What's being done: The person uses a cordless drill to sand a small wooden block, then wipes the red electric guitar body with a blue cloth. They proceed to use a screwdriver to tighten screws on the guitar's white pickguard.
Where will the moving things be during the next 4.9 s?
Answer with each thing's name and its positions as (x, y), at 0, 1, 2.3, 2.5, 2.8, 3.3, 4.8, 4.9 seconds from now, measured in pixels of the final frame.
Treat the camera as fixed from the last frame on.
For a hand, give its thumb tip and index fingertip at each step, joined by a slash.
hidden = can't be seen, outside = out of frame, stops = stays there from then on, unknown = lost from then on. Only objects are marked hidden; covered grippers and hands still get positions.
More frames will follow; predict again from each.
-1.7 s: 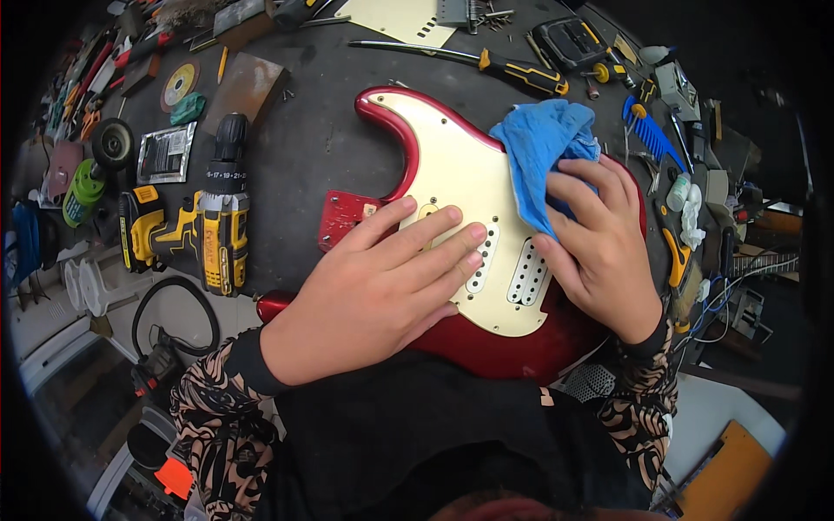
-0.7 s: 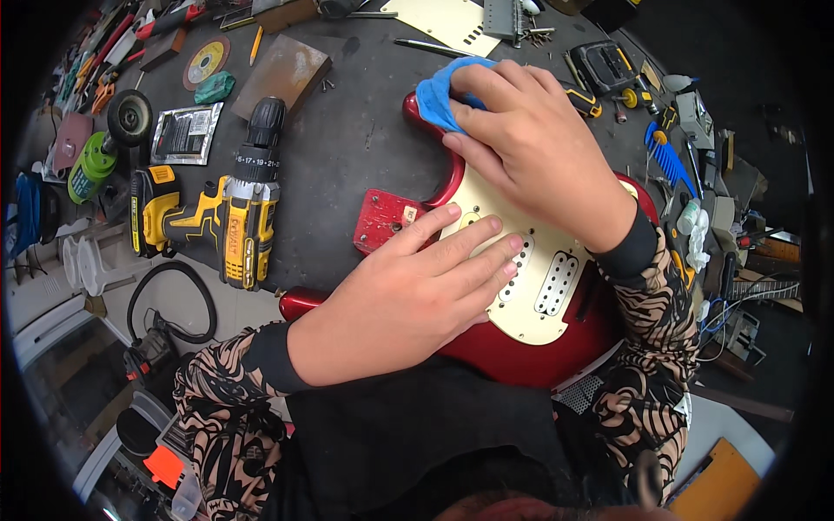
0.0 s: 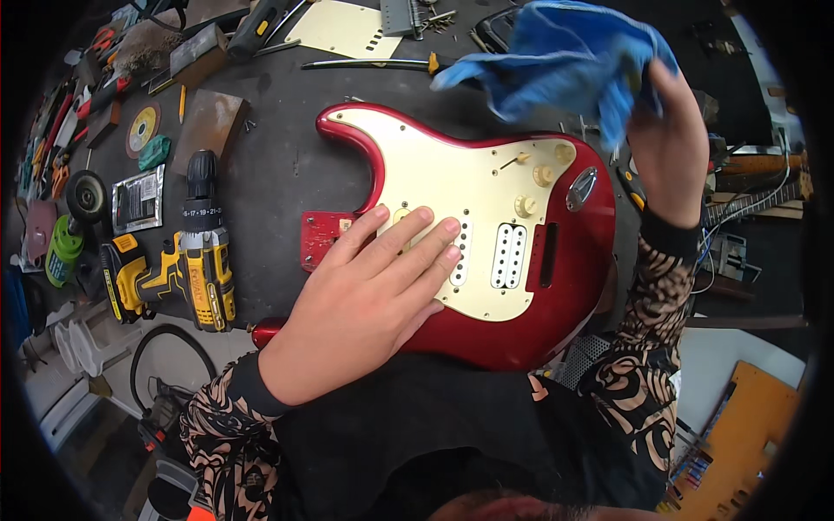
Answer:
blue cloth: (567, 63) (272, 188) (198, 100) stops
long screwdriver with black and yellow handle: (424, 64) (424, 64) (438, 29) outside outside outside (428, 106) (402, 156)
small metal screw: hidden hidden hidden (656, 163) (608, 128) (573, 126) (488, 212) (472, 239)
left hand: (426, 307)/(452, 256) (303, 176)/(295, 109) (384, 40)/(411, 27) outside (592, 30)/outside (565, 79)/(535, 23) (486, 173)/(468, 125) (472, 208)/(453, 157)
right hand: (649, 74)/(618, 48) (442, 267)/(452, 228) (645, 180)/(635, 186) (662, 167)/(647, 156) (624, 136)/(597, 117) (591, 131)/(560, 115) (497, 222)/(492, 208) (483, 250)/(484, 237)

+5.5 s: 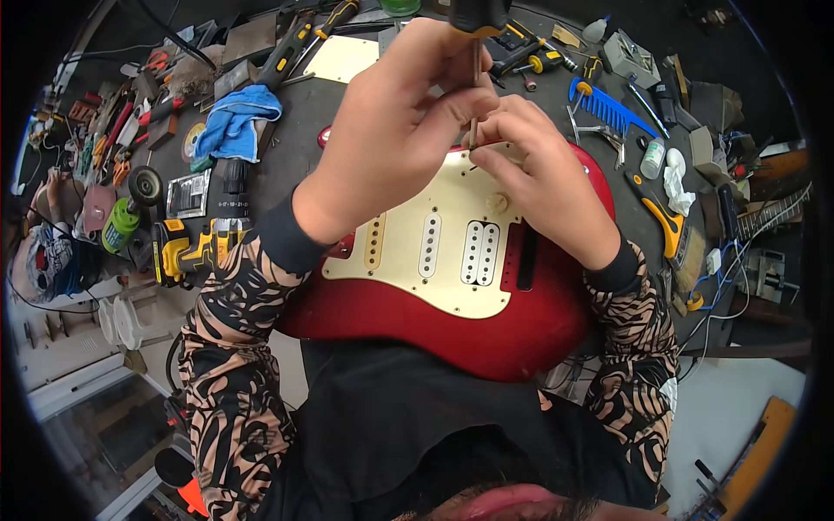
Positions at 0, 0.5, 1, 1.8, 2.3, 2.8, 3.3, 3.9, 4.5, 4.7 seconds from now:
long screwdriver with black and yellow handle: (477, 46) (477, 92) (469, 105) (470, 96) (488, 112) (484, 110) (464, 109) (474, 105) (481, 109) (477, 112)
small metal screw: (470, 154) (458, 173) (458, 173) (465, 173) stops
left hand: (471, 97)/(471, 57) (470, 132)/(477, 100) (463, 138)/(476, 101) (466, 132)/(487, 131) (477, 149)/(476, 115) (482, 158)/(484, 121) (474, 165)/(475, 128) (471, 147)/(473, 135) (483, 150)/(473, 129) (480, 152)/(470, 140)
right hand: (485, 155)/(480, 145) (497, 170)/(478, 169) (486, 174)/(474, 164) (485, 80)/(447, 34) (470, 144)/(477, 35) (479, 137)/(468, 31) (509, 135)/(460, 46) (518, 131)/(461, 30) (491, 119)/(462, 43) (501, 121)/(461, 52)

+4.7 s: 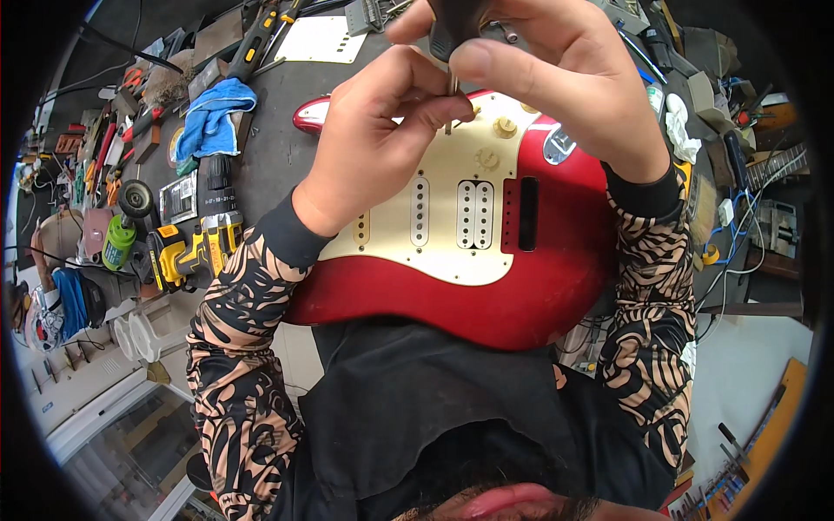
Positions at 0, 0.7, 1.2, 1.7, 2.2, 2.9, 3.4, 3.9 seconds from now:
blue cloth: (215, 119) (215, 119) (215, 119) (215, 119) (215, 119) (207, 122) (371, 117) (397, 107)
long screwdriver with black and yellow handle: (453, 68) (455, 70) (305, 1) (263, 54) (278, 67) stops
left hand: (458, 105)/(444, 94) (454, 104)/(453, 98) (377, 34)/(387, 19) (223, 88)/(224, 84) (246, 92)/(247, 79) (182, 138)/(183, 117) (387, 157)/(426, 125) (376, 167)/(422, 138)
right hand: (461, 58)/outside (466, 57)/(434, 26) (494, 47)/outside (506, 123)/(494, 106) (480, 178)/(440, 141) (494, 127)/(478, 104) (494, 139)/(482, 105) (499, 146)/(484, 108)

